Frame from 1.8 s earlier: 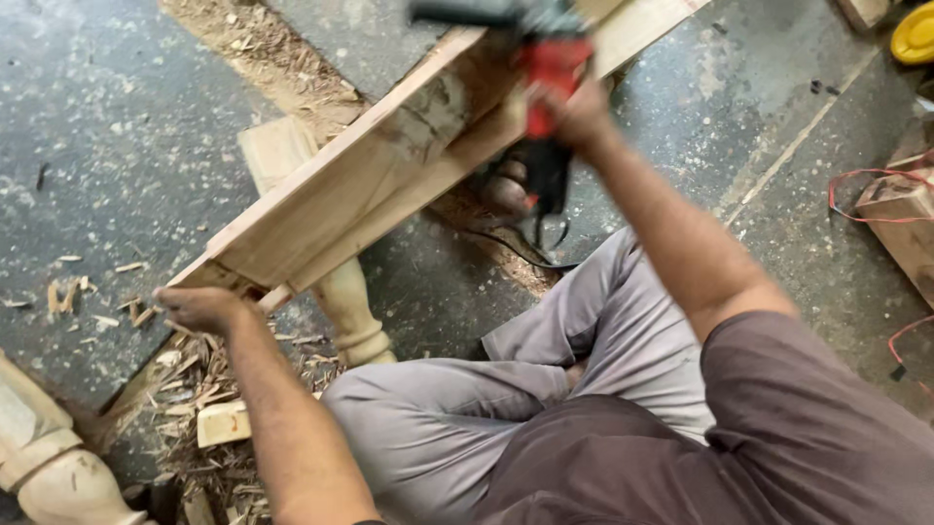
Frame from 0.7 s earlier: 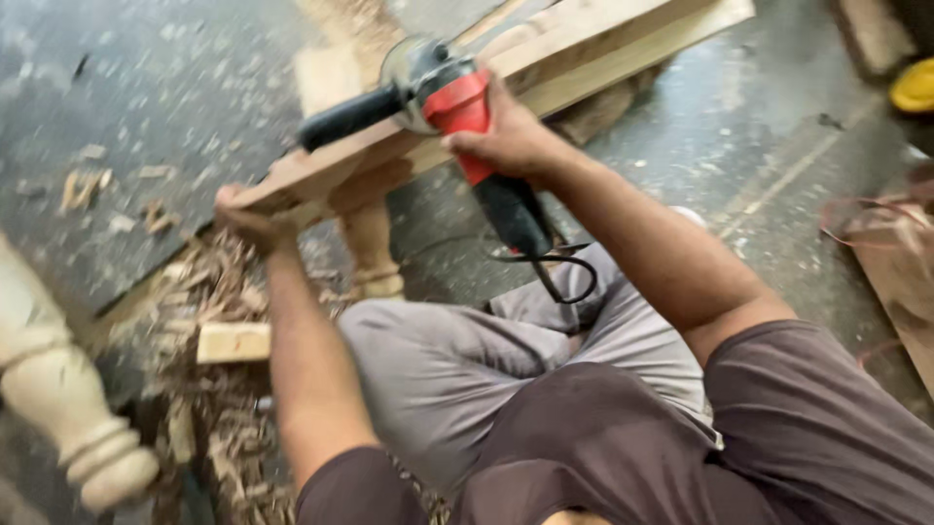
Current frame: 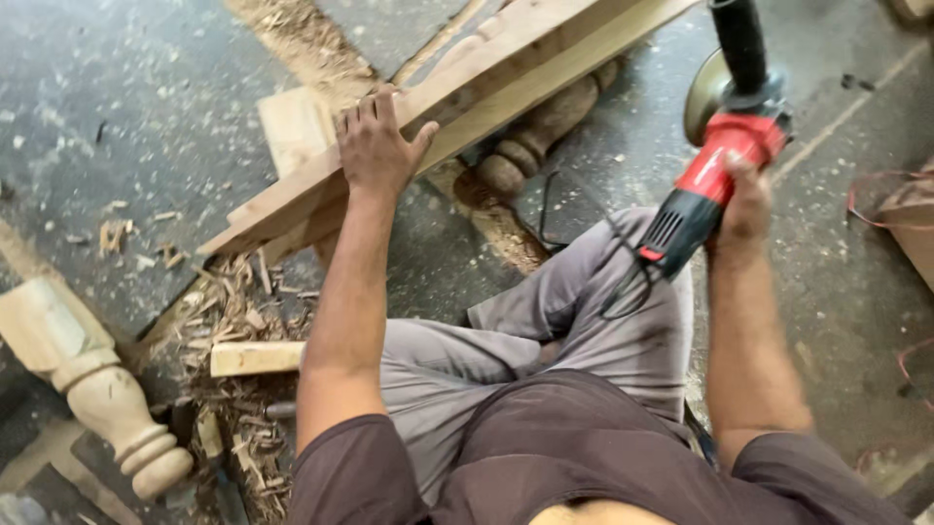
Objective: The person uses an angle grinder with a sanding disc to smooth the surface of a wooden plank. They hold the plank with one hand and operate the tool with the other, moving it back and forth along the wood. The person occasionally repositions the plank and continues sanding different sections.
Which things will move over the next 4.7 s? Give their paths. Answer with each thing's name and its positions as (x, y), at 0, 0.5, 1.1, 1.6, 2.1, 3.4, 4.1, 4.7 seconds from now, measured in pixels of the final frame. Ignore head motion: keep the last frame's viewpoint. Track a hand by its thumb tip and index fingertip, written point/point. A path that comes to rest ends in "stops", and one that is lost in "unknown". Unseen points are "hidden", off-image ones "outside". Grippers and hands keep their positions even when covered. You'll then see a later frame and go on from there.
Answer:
red and black angle grinder: (718, 168) (699, 154) (598, 102) (602, 109) (544, 104) (633, 262) (294, 258) (304, 211)
wooden plank with white patch and brown streaks: (430, 105) (452, 111) (451, 115) (446, 118) (444, 118) (458, 102) stops
left hand: (432, 128)/(381, 106) (434, 158)/(391, 102) (376, 206)/(327, 139) (372, 206)/(329, 137) (369, 202)/(326, 137) (610, 340)/(610, 282) (422, 304)/(345, 267) (418, 270)/(342, 234)
right hand: (730, 158)/(731, 128) (686, 148)/(719, 113) (576, 111)/(638, 51) (588, 110)/(658, 50) (523, 109)/(589, 47) (617, 206)/(665, 114) (331, 249)/(315, 166) (329, 207)/(332, 130)

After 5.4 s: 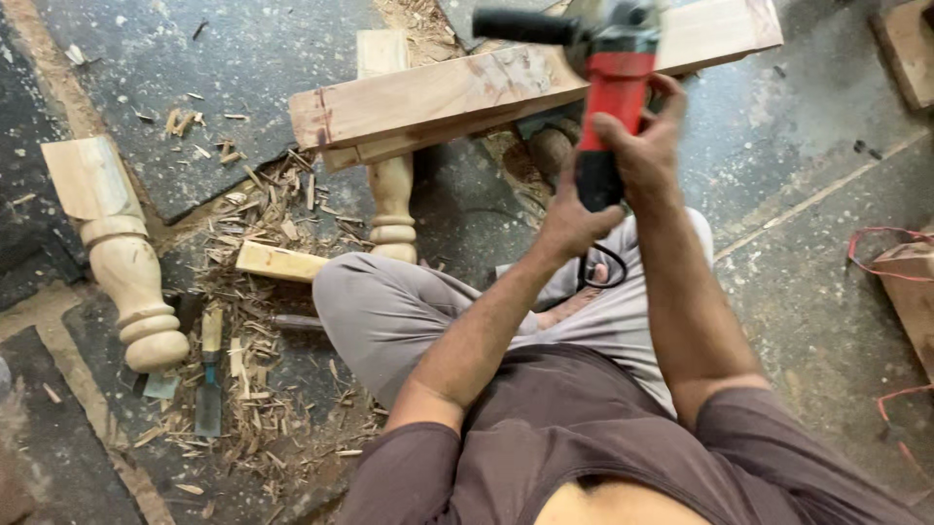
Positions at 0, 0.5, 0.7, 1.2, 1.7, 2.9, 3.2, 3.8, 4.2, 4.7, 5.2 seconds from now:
red and black angle grinder: (616, 99) outside outside (787, 297) (773, 296) (773, 309) stops
wooden plank with white patch and brown streaks: (533, 76) (533, 76) (533, 76) (533, 76) (551, 67) (299, 145) (251, 191) (265, 200) stops
plain pale wooden plank with tenon ends: (518, 114) (518, 114) (518, 114) (518, 114) (518, 114) (518, 114) (518, 114) (521, 98) (528, 121) (410, 171) (278, 196)
left hand: (616, 213)/(584, 145) (713, 232)/(710, 176) (529, 264)/(525, 240) (475, 219)/(471, 205) (534, 103)/(528, 63) (343, 162)/(300, 126) (277, 205)/(229, 181) (481, 127)/(491, 132) (436, 166)/(447, 149) (280, 229)/(304, 167) (201, 261)/(165, 228)
right hand: (594, 124)/(649, 72) (884, 119)/outside (896, 211)/outside (747, 313)/(820, 298) (735, 309)/(802, 296) (657, 258)/(687, 224) (655, 259)/(681, 226) (644, 262)/(660, 237) (644, 262)/(658, 239) (631, 204)/(700, 167) (493, 213)/(511, 168)

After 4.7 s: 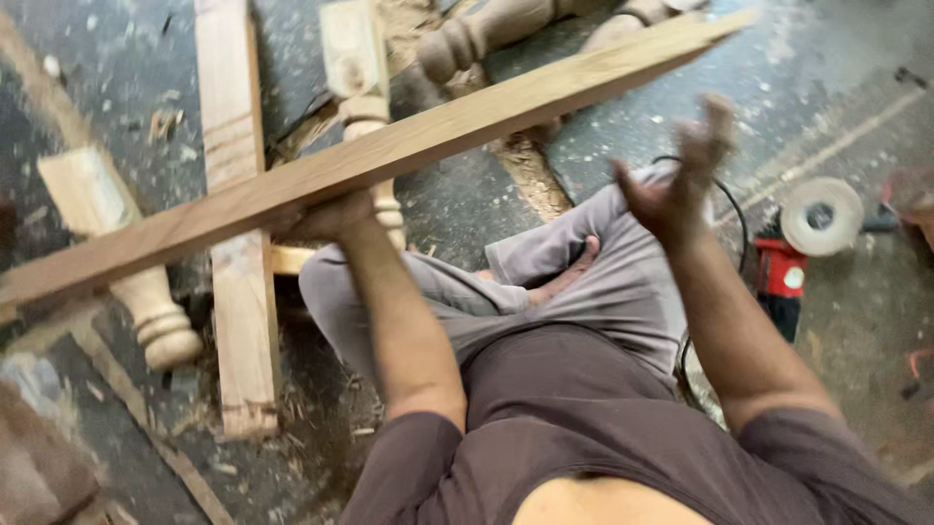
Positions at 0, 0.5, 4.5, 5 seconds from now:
plain pale wooden plank with tenon ends: (372, 157) (225, 208) hidden (442, 42)
left hand: (251, 230)/(269, 163) (148, 281)/(129, 245) (578, 101)/(556, 35) (397, 68)/(395, 37)
right hand: (615, 168)/(683, 124) (474, 189)/(486, 140) unknown

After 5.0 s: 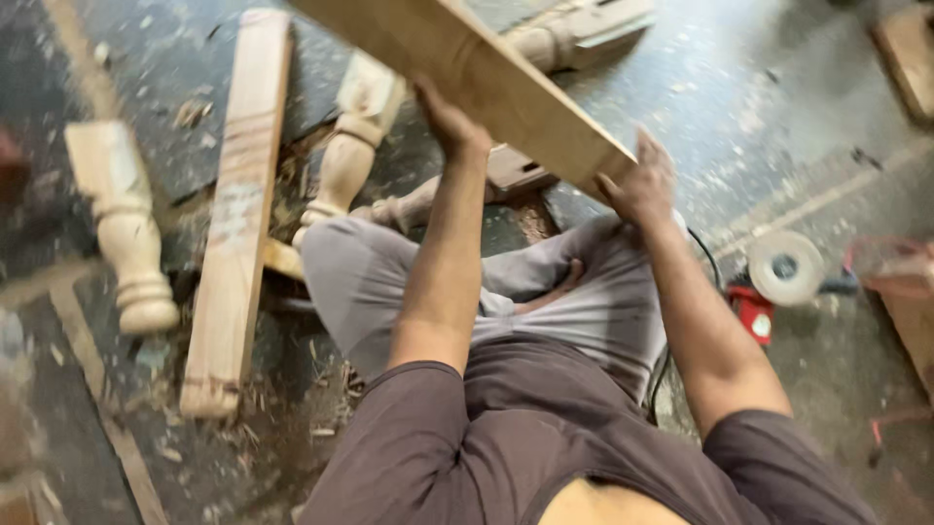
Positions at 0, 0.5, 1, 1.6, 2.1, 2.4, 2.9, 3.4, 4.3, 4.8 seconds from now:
plain pale wooden plank with tenon ends: (452, 66) (372, 198) (430, 176) (418, 114) (439, 130) (453, 140) (388, 141) (382, 153) (420, 146) (452, 97)
left hand: (410, 79)/(413, 58) (335, 170)/(339, 156) (363, 166)/(383, 140) (382, 115)/(376, 118) (308, 365)/(296, 356) (338, 198)/(333, 190) (354, 145)/(344, 171) (375, 157)/(353, 168) (467, 184)/(459, 140) (454, 99)/(419, 81)
right hand: (593, 169)/(642, 111) (602, 177)/(613, 157) (625, 215)/(654, 196) (590, 128)/(604, 121) unknown

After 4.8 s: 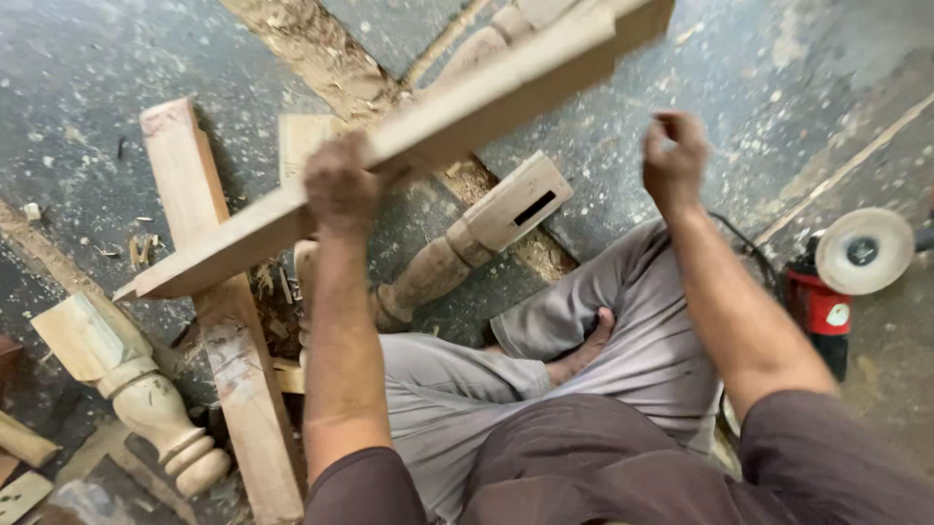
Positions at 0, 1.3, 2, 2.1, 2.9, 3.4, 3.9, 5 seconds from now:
red and black angle grinder: (826, 303) (826, 303) (826, 303) (826, 303) (819, 291) (824, 288) (833, 290) (490, 325)
plain pale wooden plank with tenon ends: (409, 146) (440, 133) (448, 138) (450, 135) (437, 115) (461, 105) (440, 124) (440, 124)
brown turned wooden leg with mortise: (504, 29) (607, 84) (618, 79) (612, 78) (596, 40) stops
left hand: (412, 151)/(362, 138) (454, 114)/(418, 123) (454, 90)/(425, 125) (449, 82)/(422, 113) (390, 171)/(378, 102) (415, 168)/(420, 89) (490, 156)/(437, 99) (550, 326)/(488, 248)
right hand: (623, 116)/(631, 106) (601, 152)/(678, 87) (592, 98)/(693, 44) (605, 96)/(702, 38) (782, 293)/(876, 273) (788, 299)/(890, 282) (791, 294)/(860, 282) (504, 237)/(507, 202)

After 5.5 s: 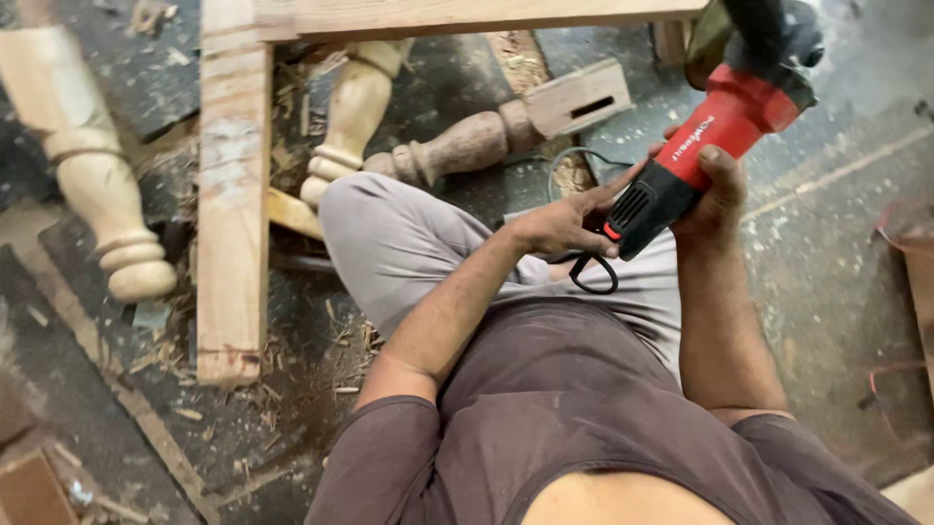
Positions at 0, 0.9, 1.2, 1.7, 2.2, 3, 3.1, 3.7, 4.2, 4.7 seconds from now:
red and black angle grinder: (715, 134) (584, 36) (451, 23) (393, 11) (543, 9) outside outside outside (737, 7) (448, 18)
left hand: (610, 258)/(640, 162) (570, 145)/(561, 91) (472, 64)/(448, 59) (420, 55)/(411, 44) (549, 50)/(534, 43) (548, 55)/(544, 43) (615, 52)/(608, 38) (648, 36)/(638, 25) (704, 56)/(687, 46) (467, 65)/(457, 53)
right hand: (709, 153)/(686, 124) (579, 46)/(576, 43) (452, 3)/(451, 26) outside/(388, 15) outside/(532, 1) outside/(531, 11) outside/(603, 11) outside outside/(694, 13) outside/(447, 17)

